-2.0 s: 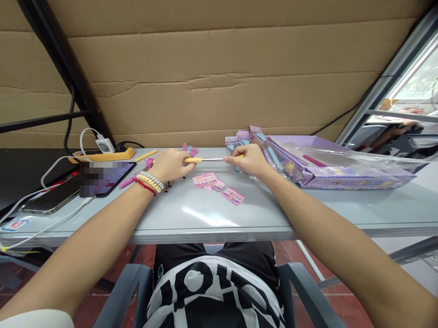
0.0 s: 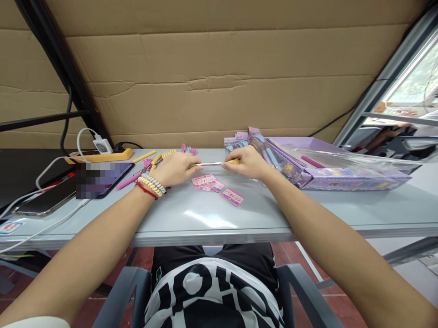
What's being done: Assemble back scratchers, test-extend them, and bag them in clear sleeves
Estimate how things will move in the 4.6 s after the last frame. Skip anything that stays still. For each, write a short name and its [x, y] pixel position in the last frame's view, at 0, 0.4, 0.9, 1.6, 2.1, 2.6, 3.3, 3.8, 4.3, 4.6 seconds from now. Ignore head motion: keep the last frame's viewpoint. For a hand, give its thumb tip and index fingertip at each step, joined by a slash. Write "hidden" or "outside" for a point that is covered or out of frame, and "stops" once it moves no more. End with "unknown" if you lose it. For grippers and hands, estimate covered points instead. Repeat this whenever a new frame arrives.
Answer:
yellow telescopic back scratcher: [212, 163] [215, 159] [227, 144] [265, 138] [262, 145] [257, 144] [251, 142] [255, 148] [262, 148] [257, 149]
bunch of pink label cards: [216, 187] [216, 187] [216, 187] [226, 192] [218, 183] [219, 181] [218, 183] [210, 182] [202, 181] [202, 181]
left hand: [202, 167]/[200, 168] [201, 164]/[193, 169] [214, 161]/[213, 168] [228, 203]/[232, 198] [222, 193]/[222, 185] [221, 194]/[221, 184] [221, 194]/[221, 182] [250, 170]/[244, 172] [256, 175]/[251, 183] [255, 177]/[251, 183]
right hand: [224, 165]/[227, 168] [228, 158]/[233, 157] [232, 139]/[229, 141] [269, 109]/[258, 129] [268, 99]/[266, 134] unknown

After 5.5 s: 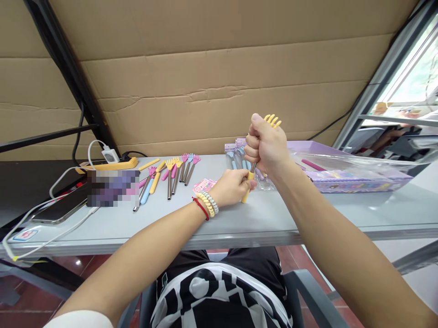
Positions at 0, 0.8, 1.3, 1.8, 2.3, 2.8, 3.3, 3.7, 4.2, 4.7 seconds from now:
yellow telescopic back scratcher: [256, 160] [251, 162] [246, 163] [247, 165] [251, 164] [255, 165] [248, 164] [234, 149] [208, 163] [208, 167]
left hand: [254, 182]/[251, 188] [250, 180]/[249, 186] [249, 178]/[247, 185] [252, 178]/[248, 184] [256, 180]/[253, 185] [258, 182]/[255, 186] [253, 175]/[251, 180] [227, 159]/[224, 165] [199, 167]/[196, 174] [202, 169]/[201, 173]
right hand: [251, 108]/[259, 135] [241, 119]/[253, 140] [233, 123]/[246, 140] [244, 125]/[244, 142] [243, 113]/[251, 138] [248, 120]/[258, 144] [229, 131]/[247, 140] [220, 155]/[223, 160] [226, 171]/[230, 173] [222, 170]/[222, 156]

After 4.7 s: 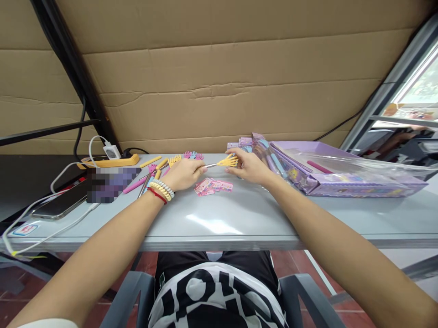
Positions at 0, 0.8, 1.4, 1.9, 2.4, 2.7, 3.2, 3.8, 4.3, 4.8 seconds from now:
yellow telescopic back scratcher: [211, 166] [213, 149] [230, 135] [205, 158] [206, 164] [207, 165] [207, 160] [211, 136] [220, 138] [211, 145]
left hand: [205, 168]/[204, 173] [193, 152]/[194, 154] [145, 141]/[149, 143] [203, 160]/[203, 161] [210, 164]/[206, 168] [210, 166]/[210, 166] [206, 160]/[205, 165] [164, 135]/[165, 140] [155, 142]/[159, 148] [175, 148]/[173, 154]
right hand: [225, 170]/[225, 156] [247, 134]/[249, 150] unknown

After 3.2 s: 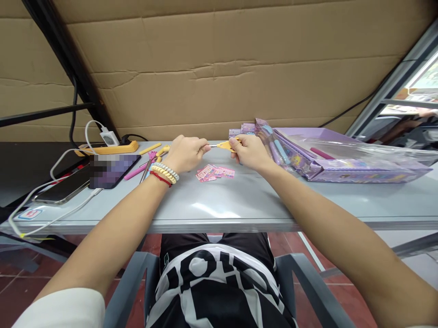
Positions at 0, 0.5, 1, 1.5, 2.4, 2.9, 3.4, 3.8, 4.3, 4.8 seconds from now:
yellow telescopic back scratcher: [209, 146] [213, 120] [222, 122] [212, 130] [202, 155] [211, 156] [226, 118] [225, 120] [228, 126] [187, 151]
left hand: [208, 145]/[206, 151] [164, 118]/[164, 124] [154, 127]/[158, 133] [176, 133]/[173, 139] [211, 150]/[204, 156] [222, 156]/[215, 156] [150, 114]/[149, 131] [129, 113]/[132, 133] [144, 117]/[145, 134] [222, 146]/[204, 154]
right hand: [226, 138]/[231, 151] [295, 104]/[289, 117] [318, 106]/[308, 114] [274, 115]/[270, 130] [224, 151]/[233, 160] [230, 138]/[234, 150] unknown

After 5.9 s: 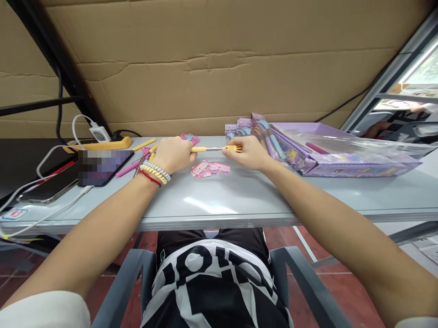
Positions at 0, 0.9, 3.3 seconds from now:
right hand: [224, 151]/[227, 154] [228, 161]/[229, 158] [299, 129]/[300, 120]

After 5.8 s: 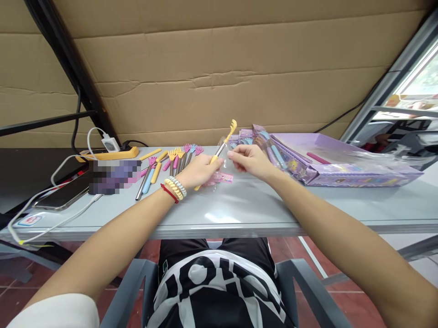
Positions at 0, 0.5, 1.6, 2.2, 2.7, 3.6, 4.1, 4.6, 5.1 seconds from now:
yellow telescopic back scratcher: [218, 152] [226, 161] [265, 149] [239, 154] [237, 160] [234, 159] [234, 162] [235, 162] [234, 156]
clear plastic sleeve: [223, 161] [222, 163] [205, 150] [192, 140] [183, 137] [188, 139] [191, 138] [201, 138] [204, 138]
left hand: [224, 159]/[215, 173] [228, 172]/[216, 180] [200, 159]/[208, 144] [198, 152]/[201, 137] [194, 146]/[191, 131] [193, 143]/[189, 131] [199, 144]/[186, 132] [203, 147]/[194, 138] [197, 136]/[195, 137]
right hand: [225, 154]/[234, 162] [231, 146]/[232, 155] [252, 130]/[250, 148] [237, 156]/[242, 164] [235, 162]/[244, 168] [232, 160]/[236, 168] [230, 164]/[240, 173] [231, 162]/[236, 170] [232, 157]/[232, 164]

